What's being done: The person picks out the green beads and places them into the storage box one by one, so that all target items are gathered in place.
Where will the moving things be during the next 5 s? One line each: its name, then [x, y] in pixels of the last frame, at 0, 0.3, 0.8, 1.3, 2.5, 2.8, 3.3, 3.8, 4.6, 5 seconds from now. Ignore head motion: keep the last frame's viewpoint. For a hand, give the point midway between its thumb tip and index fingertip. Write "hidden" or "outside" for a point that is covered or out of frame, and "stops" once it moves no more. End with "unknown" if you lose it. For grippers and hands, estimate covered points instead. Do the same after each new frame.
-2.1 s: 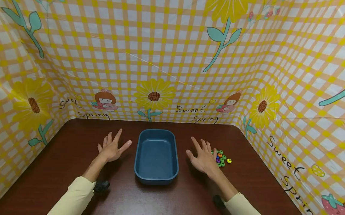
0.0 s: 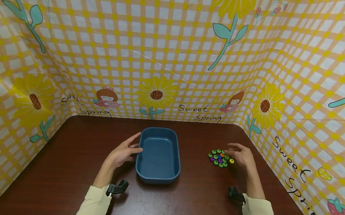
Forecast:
green bead: [226, 157] [226, 157] [226, 157] [226, 157] [227, 158] [228, 155] [218, 147] [197, 143] [176, 140] [174, 141]
right hand: [234, 147] [235, 151] [235, 154] [235, 156] [234, 155] [235, 152] [226, 145] [206, 142] [184, 139] [183, 141]

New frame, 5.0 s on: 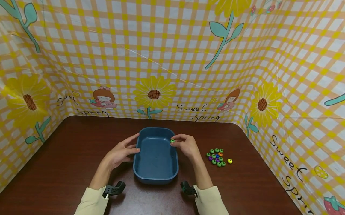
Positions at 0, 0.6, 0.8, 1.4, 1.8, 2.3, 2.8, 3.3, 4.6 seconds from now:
green bead: [172, 141] [171, 141] [171, 142] [171, 142] [171, 143] [169, 143] [167, 150] stops
right hand: [181, 140] [180, 140] [180, 141] [180, 141] [180, 141] [177, 141] [177, 142] [179, 140] [227, 154]

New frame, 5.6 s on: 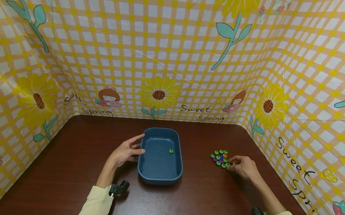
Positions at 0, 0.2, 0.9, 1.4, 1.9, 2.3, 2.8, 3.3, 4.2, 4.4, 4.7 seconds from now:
green bead: [227, 165] [228, 164] [228, 164] [221, 154] [204, 148] [190, 144] [176, 144] [172, 147] stops
right hand: [236, 164] [235, 164] [236, 163] [228, 154] [212, 148] [198, 144] [184, 144] [181, 147] stops

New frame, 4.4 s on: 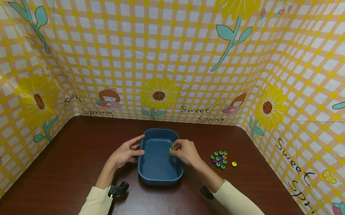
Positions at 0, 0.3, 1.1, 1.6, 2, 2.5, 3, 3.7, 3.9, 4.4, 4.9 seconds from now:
green bead: [171, 149] [171, 149] [171, 150] [170, 151] [170, 151] [170, 152] [170, 157] stops
right hand: [180, 150] [180, 150] [180, 150] [179, 151] [179, 152] [179, 152] [179, 151] [182, 147] [185, 145] [199, 146] [215, 151]

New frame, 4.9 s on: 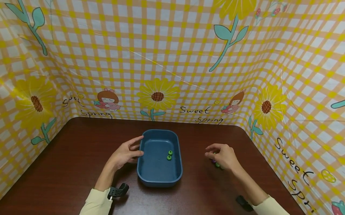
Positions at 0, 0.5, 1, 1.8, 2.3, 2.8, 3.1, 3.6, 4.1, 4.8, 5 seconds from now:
green bead: [222, 167] [222, 167] [222, 167] [222, 166] [221, 164] [211, 158] [203, 152] [188, 146] [177, 145] [171, 141] [171, 140]
right hand: [214, 151] [227, 159] [230, 165] [229, 166] [229, 164] [218, 157] [210, 152] [197, 146] [185, 145] [179, 140] [179, 140]

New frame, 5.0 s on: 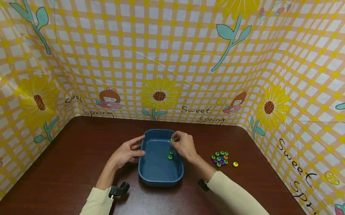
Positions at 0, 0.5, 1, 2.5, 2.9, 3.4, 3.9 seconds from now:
green bead: [172, 140] [172, 141] [171, 142] hidden [169, 149] stops
right hand: [180, 140] [179, 141] [179, 141] [179, 142] [179, 141] [185, 137] [201, 143]

